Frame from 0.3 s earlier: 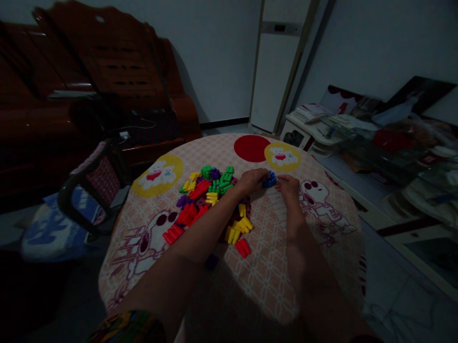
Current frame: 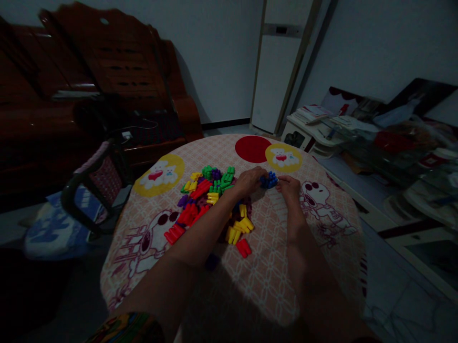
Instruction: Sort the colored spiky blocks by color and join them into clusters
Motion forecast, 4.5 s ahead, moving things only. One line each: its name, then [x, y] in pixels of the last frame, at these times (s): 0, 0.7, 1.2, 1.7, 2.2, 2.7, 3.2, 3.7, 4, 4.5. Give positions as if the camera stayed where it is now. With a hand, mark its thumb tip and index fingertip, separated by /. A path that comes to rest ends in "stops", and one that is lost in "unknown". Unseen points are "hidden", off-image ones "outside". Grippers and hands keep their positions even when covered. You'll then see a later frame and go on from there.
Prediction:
blue spiky block: hidden [236, 204] [236, 204] [236, 204] [236, 204] [236, 204] [246, 193] [251, 185] [280, 179] [276, 182]
left hand: [257, 182]/[267, 178] [230, 207]/[236, 202] [234, 194]/[235, 193] [251, 176]/[253, 175] [255, 176]/[255, 173] [239, 195]/[241, 191] [243, 193]/[241, 191] [249, 186]/[245, 184] [232, 177]/[230, 177] [218, 185]/[216, 185]
right hand: [280, 182]/[277, 179] [280, 182]/[277, 178] [280, 182]/[276, 178] [280, 182]/[277, 178] [280, 182]/[277, 178] [280, 182]/[276, 178] [287, 169]/[284, 165] [251, 193]/[248, 183] [276, 183]/[276, 179] [273, 187]/[276, 183]

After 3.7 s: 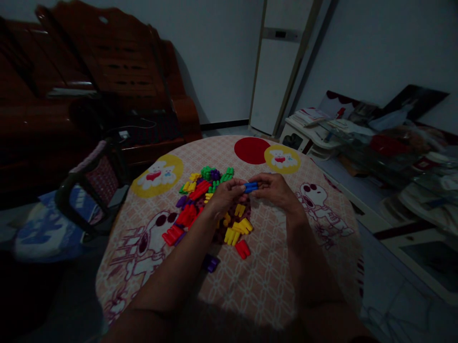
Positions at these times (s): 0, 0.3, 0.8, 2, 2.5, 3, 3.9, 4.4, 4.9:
blue spiky block: [251, 187] [279, 181] [275, 184] [272, 185] hidden hidden hidden hidden hidden
blue spiky block: hidden hidden hidden [212, 224] [243, 186] [270, 179] [265, 184] hidden hidden
yellow spiky block: hidden hidden hidden [188, 187] [188, 187] [188, 187] [188, 187] [193, 188] [240, 188]
left hand: [249, 188]/[245, 186] [232, 179]/[230, 178] [217, 186]/[215, 186] [185, 172]/[184, 173] [187, 172]/[186, 173] [186, 172]/[185, 173] [184, 175]/[184, 174] [190, 184]/[192, 179] [238, 185]/[239, 180]
right hand: [251, 194]/[248, 184] [275, 185]/[275, 180] [272, 188]/[275, 184] [217, 227]/[211, 225] [243, 193]/[247, 188] [270, 184]/[272, 182] [264, 184]/[263, 184] [253, 189]/[252, 188] [242, 191]/[240, 192]

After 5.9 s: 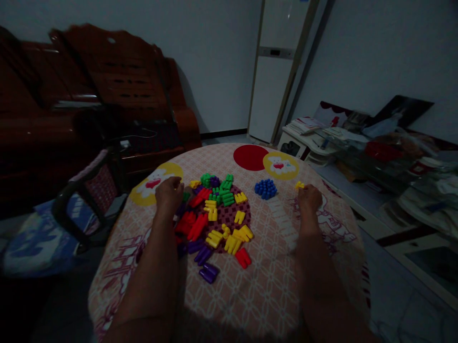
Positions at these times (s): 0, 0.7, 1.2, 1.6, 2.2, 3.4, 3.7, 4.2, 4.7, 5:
yellow spiky block: [195, 184] [214, 180] [243, 190] [270, 187] [304, 188] stops
left hand: [182, 185]/[183, 182] [217, 184]/[212, 170] [244, 195]/[246, 181] [243, 192]/[246, 177] [225, 181]/[223, 172] [227, 185]/[225, 175] [225, 188]/[225, 182] [209, 188]/[212, 183] [219, 196]/[222, 188] [211, 193]/[215, 188]
right hand: [301, 189]/[302, 189] [268, 176]/[264, 176] [243, 188]/[241, 190] [270, 182]/[268, 181] [305, 192]/[305, 190] [305, 191]/[305, 186] [308, 191]/[307, 186] [240, 204]/[236, 204] [241, 203]/[240, 197] [244, 202]/[242, 195]

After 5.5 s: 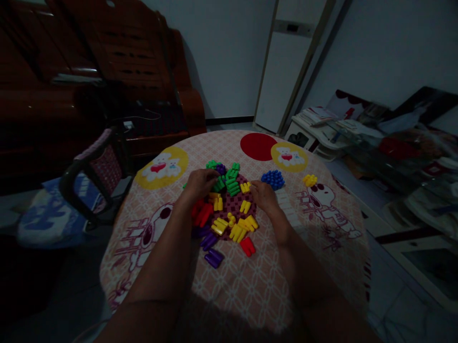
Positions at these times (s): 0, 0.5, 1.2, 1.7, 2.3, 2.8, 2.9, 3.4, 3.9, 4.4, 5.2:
yellow spiky block: [215, 195] [215, 195] [236, 176] [273, 171] [308, 179] [314, 179] [314, 179] [314, 179] [314, 179] [314, 179] hidden
yellow spiky block: hidden hidden hidden hidden hidden [245, 224] [245, 224] [247, 204] [254, 190] [254, 182] [304, 180]
left hand: [216, 181]/[220, 177] [206, 184]/[210, 181] [236, 175]/[230, 174] [242, 181]/[240, 180] [242, 182]/[240, 182] [234, 178]/[233, 177] [232, 176]/[231, 176] [238, 183]/[238, 179] [253, 191]/[252, 188] [246, 188]/[244, 184] [231, 218]/[238, 213]
right hand: [251, 187]/[249, 184] [249, 190]/[248, 183] [237, 187]/[236, 184] [276, 172]/[274, 171] [308, 182]/[310, 178] [275, 183]/[274, 185] [256, 203]/[258, 204] [250, 204]/[245, 199] [248, 179]/[252, 166] [260, 179]/[259, 178] [306, 181]/[306, 179]

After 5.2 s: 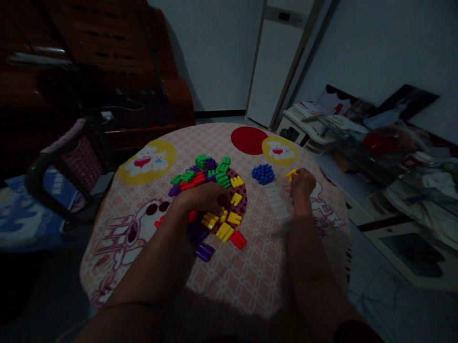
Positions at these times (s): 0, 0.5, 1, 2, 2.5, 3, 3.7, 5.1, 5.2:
yellow spiky block: [224, 213] [221, 202] [225, 196] [309, 178] [306, 179] [302, 177] [302, 177] hidden hidden
yellow spiky block: [210, 220] [210, 220] [210, 220] [210, 220] [210, 220] [210, 220] [210, 220] [306, 179] [305, 179]
left hand: [220, 213]/[228, 207] [219, 201]/[218, 201] [223, 192]/[221, 193] [225, 185]/[224, 183] [224, 185]/[223, 183] [218, 181]/[218, 180] [210, 180]/[212, 181] stops
right hand: [294, 175]/[295, 173] [254, 176]/[253, 180] [227, 194]/[229, 197] [310, 180]/[312, 182] [305, 181]/[304, 178] unknown

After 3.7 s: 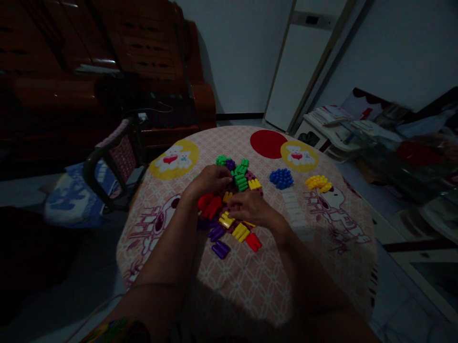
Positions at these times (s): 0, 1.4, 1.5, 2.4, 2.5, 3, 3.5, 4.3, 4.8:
yellow spiky block: [226, 220] [328, 186] stops
yellow spiky block: [254, 184] [254, 184] [254, 184] [254, 184] [254, 184] [253, 187] [280, 194] [318, 192] [318, 191]
right hand: [231, 214]/[230, 210] [327, 189]/[333, 184] [325, 189]/[332, 183] [324, 178]/[330, 172] [306, 173]/[306, 169] [251, 191]/[249, 188] [280, 193]/[275, 189] [323, 192]/[323, 187] [319, 194]/[324, 192]

